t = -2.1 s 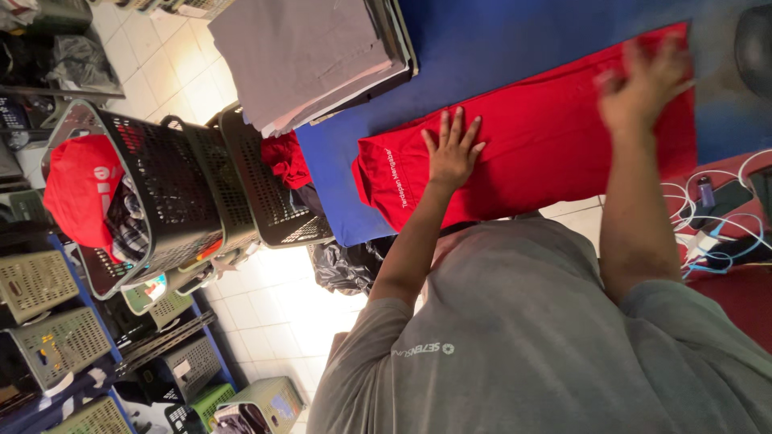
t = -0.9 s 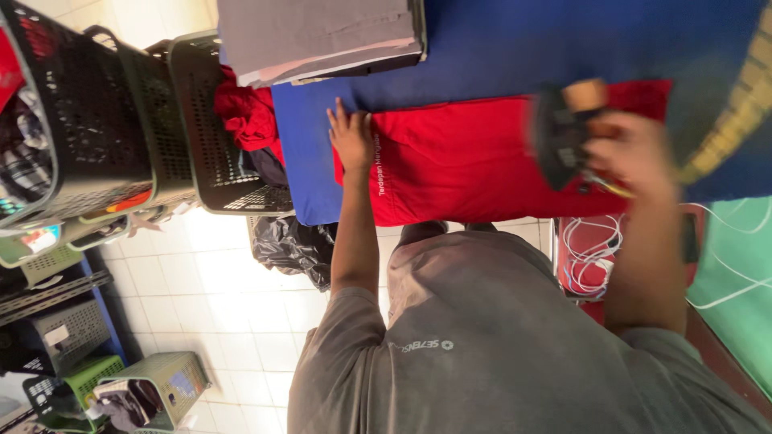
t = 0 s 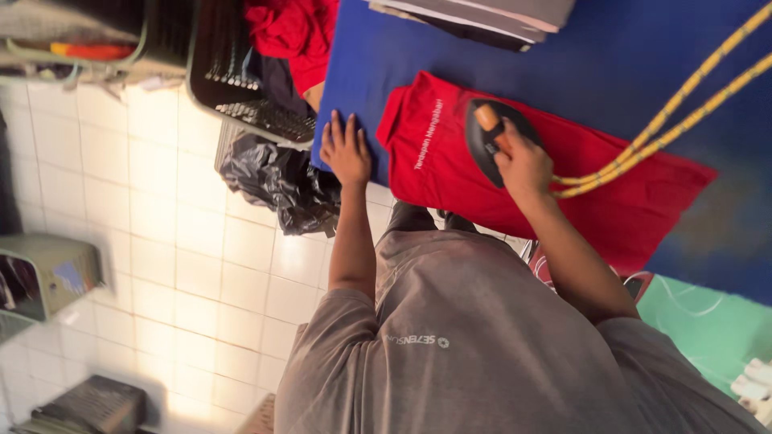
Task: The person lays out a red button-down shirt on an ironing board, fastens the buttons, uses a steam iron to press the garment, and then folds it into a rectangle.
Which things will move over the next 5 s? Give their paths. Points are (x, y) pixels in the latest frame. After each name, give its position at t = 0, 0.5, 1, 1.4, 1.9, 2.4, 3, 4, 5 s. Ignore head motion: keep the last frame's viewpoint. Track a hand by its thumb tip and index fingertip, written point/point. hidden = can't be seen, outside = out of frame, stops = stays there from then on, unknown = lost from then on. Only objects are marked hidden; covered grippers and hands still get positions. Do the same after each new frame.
black steam iron with wooden handle: (499, 141) (505, 153) (608, 179) (646, 181) (664, 215) stops
left hand: (360, 132)/(351, 117) (363, 132)/(356, 116) (404, 100)/(411, 91) (442, 85)/(457, 70) (506, 125)/(528, 121) (493, 129)/(506, 107) (470, 134)/(487, 113) (483, 143)/(490, 113) (466, 123)/(462, 90)
right hand: (495, 154)/(504, 117) (505, 157)/(514, 124) (618, 191)/(647, 163) (684, 200)/(702, 200) (641, 182)/(670, 178) (645, 201)/(678, 196) (624, 237)/(644, 226) (650, 226)/(658, 218) (623, 175)/(643, 156)

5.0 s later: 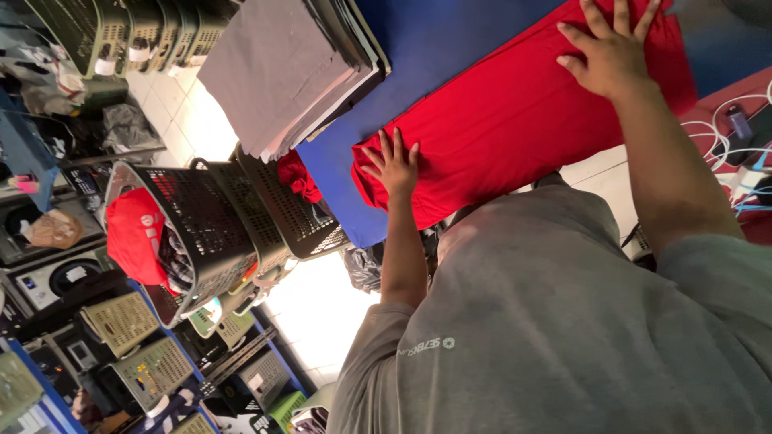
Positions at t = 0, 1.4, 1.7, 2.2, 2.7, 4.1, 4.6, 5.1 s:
red button-down shirt: (519, 115) (519, 115) (519, 115) (519, 115) (519, 115) (490, 125) (496, 93) (499, 101)
left hand: (417, 145)/(395, 130) (400, 139)/(389, 123) (402, 142)/(379, 131) (402, 194)/(378, 191) (381, 207)/(350, 227) (402, 225)/(398, 230) (408, 167)/(377, 171) (421, 205)/(392, 202)
right hand: (560, 59)/(564, 26) (567, 73)/(566, 59) (592, 80)/(596, 65) (595, 103)/(612, 73) (696, 68)/(709, 51) (662, 99)/(662, 84) (633, 35)/(639, 17) (595, 51)/(597, 18)

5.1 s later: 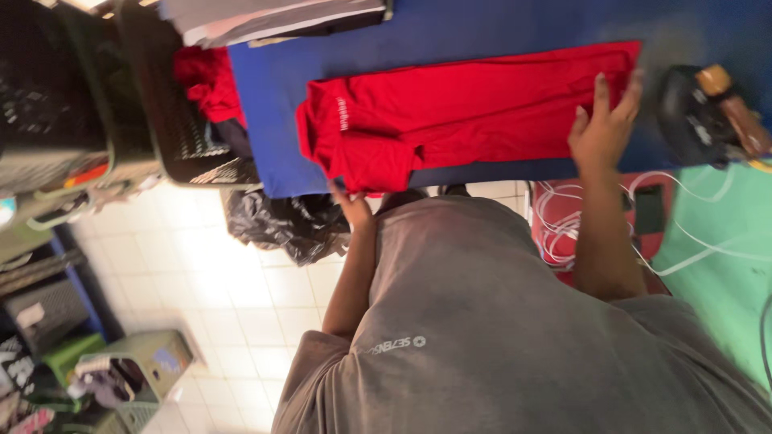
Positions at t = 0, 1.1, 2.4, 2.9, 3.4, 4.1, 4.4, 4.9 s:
black steam iron with wooden handle: (706, 115) (706, 115) (706, 115) (706, 115) (652, 165) (617, 133) (535, 143) (462, 158)
left hand: (359, 189)/(328, 174) (347, 156)/(338, 157) (460, 167)/(465, 140) (385, 163)/(364, 141) (350, 138)/(343, 134) (338, 131)/(327, 116) (337, 157)/(316, 148) (344, 168)/(332, 178)
right hand: (580, 114)/(598, 86) (576, 124)/(580, 125) (564, 138)/(585, 115) unknown

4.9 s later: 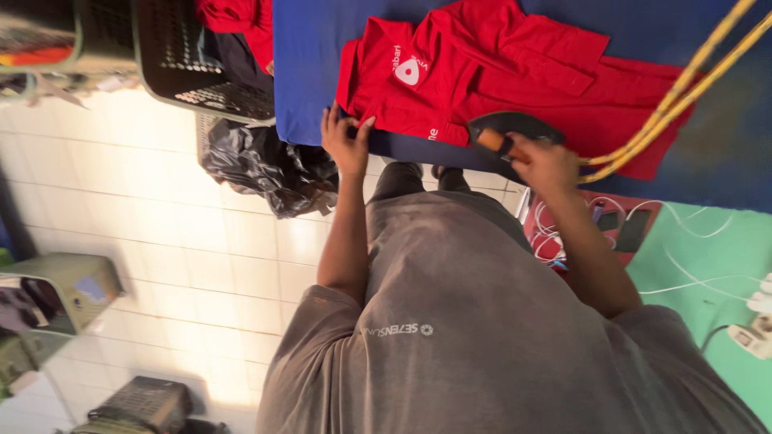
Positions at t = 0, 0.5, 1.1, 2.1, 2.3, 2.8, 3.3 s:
black steam iron with wooden handle: (513, 142) (531, 133) (461, 148) (574, 140) (608, 131) (692, 164) (659, 140)
left hand: (373, 119)/(356, 126) (374, 137)/(361, 141) (347, 137)/(339, 125) (342, 135)/(340, 117) (339, 135)/(335, 116) (306, 113)/(283, 100) (423, 109)/(428, 98)
right hand: (515, 159)/(512, 130) (536, 133)/(548, 107) (462, 161)/(462, 136) (581, 148)/(599, 129) (615, 135)/(634, 122) (674, 183)/(711, 174) (524, 99)/(522, 89)

